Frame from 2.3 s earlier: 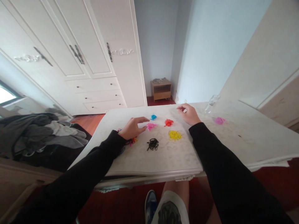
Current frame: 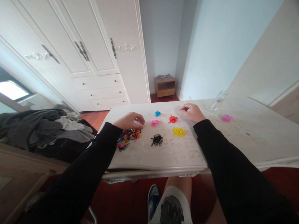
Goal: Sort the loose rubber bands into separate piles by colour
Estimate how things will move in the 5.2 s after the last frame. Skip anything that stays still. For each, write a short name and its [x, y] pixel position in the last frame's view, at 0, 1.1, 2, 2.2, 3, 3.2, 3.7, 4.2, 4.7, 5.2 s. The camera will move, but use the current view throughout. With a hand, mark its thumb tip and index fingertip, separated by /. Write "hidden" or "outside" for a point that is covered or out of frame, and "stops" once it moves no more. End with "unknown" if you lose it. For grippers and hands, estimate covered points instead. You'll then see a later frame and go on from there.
blue rubber band: hidden hidden hidden hidden [145, 118] [146, 117] [147, 119] [150, 115] [150, 117] [155, 112]
left hand: [143, 127]/[144, 124] [132, 125]/[135, 120] [132, 123]/[136, 118] [133, 123]/[136, 117] [144, 118]/[143, 114] [147, 118]/[145, 114] [148, 119]/[146, 115] [149, 119]/[147, 116] stops
right hand: [182, 111]/[181, 112] [181, 112]/[181, 114] [181, 114]/[180, 115] [181, 114]/[180, 115] [174, 114]/[173, 116] [154, 118]/[155, 118] [150, 120]/[149, 122] [153, 117]/[153, 119] [154, 117]/[153, 120] [164, 109]/[164, 111]

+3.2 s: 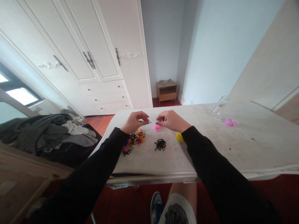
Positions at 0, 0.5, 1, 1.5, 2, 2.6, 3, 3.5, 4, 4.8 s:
blue rubber band: [150, 122] [151, 124] [153, 121] [154, 122] [159, 117] [156, 114] [160, 113] [160, 114] hidden hidden
right hand: [158, 123]/[158, 123] [153, 125]/[153, 126] [157, 122]/[156, 124] [158, 122]/[157, 125] [168, 114]/[167, 116] [166, 114]/[167, 116] [163, 114]/[164, 117] [163, 114]/[162, 115] [152, 120]/[152, 120] [157, 121]/[158, 123]

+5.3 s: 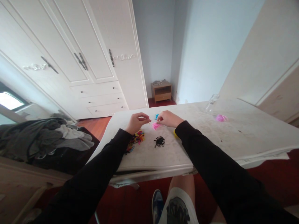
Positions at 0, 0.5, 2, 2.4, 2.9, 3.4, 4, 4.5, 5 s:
yellow rubber band: [153, 120] [152, 121] [180, 131] hidden hidden hidden hidden hidden hidden
left hand: [152, 121]/[148, 119] [152, 122]/[149, 118] [140, 124]/[139, 124] [138, 131]/[137, 131] [139, 131]/[139, 129] [139, 127]/[137, 126] [137, 128]/[135, 127] [136, 127]/[136, 125] [141, 127]/[140, 127]
right hand: [158, 122]/[158, 123] [155, 123]/[155, 126] [181, 131]/[180, 129] [184, 123]/[184, 124] [184, 124]/[185, 125] [183, 124]/[186, 127] stops

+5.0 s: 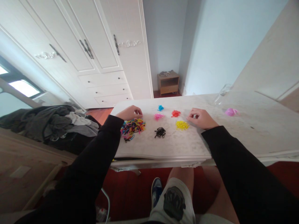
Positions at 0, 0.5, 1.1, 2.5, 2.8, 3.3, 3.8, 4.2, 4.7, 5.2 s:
yellow rubber band: hidden hidden hidden [138, 117] [144, 116] [155, 119] [161, 121] [162, 121] [166, 114] [184, 116]
left hand: [143, 117]/[141, 117] [141, 118]/[141, 119] [141, 118]/[139, 117] [139, 117]/[138, 116] [143, 115]/[144, 113] [156, 120]/[153, 118] [160, 122]/[157, 120] [161, 121]/[158, 120] [157, 118]/[152, 116] [161, 122]/[157, 120]
right hand: [187, 118]/[190, 121] [187, 118]/[190, 121] [187, 118]/[190, 121] [187, 118]/[191, 122] [187, 118]/[191, 121] [187, 117]/[191, 120] [161, 123]/[162, 121] [164, 121]/[164, 124] [174, 112]/[176, 118] [185, 115]/[185, 119]

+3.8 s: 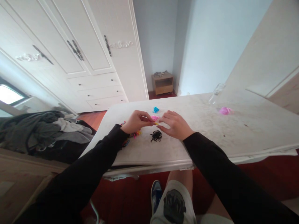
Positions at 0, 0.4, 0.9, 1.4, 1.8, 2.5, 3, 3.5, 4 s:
yellow rubber band: [156, 124] [157, 123] [161, 116] [180, 117] [180, 123] hidden hidden hidden hidden
blue rubber band: hidden hidden hidden hidden hidden [151, 120] [152, 114] [152, 115] [155, 112]
left hand: [156, 125]/[153, 123] [157, 125]/[154, 123] [152, 121]/[147, 119] [156, 125]/[153, 123] [157, 124]/[152, 122] [156, 123]/[149, 118] [153, 115]/[152, 116] [152, 115]/[151, 116] [152, 116]/[154, 116]
right hand: [157, 126]/[158, 124] [159, 124]/[160, 127] [170, 114]/[171, 120] [181, 116]/[181, 120] [181, 121]/[183, 124] [152, 120]/[153, 123] [155, 113]/[155, 115] [155, 115]/[156, 116] [160, 111]/[159, 113]

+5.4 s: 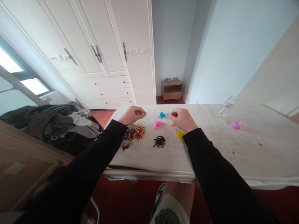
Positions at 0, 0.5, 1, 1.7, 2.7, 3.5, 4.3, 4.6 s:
blue rubber band: [168, 115] [167, 111] [159, 112] hidden hidden hidden hidden hidden
left hand: [146, 115]/[145, 116] [141, 130]/[140, 127] [141, 126]/[140, 126] [141, 123]/[141, 121] [144, 120]/[143, 117] [141, 122]/[141, 122] [142, 122]/[141, 120] [145, 122]/[143, 119]
right hand: [171, 116]/[171, 119] [170, 112]/[170, 113] [160, 111]/[160, 111] [149, 122]/[146, 122] [148, 121]/[145, 122] [150, 121]/[147, 121] stops

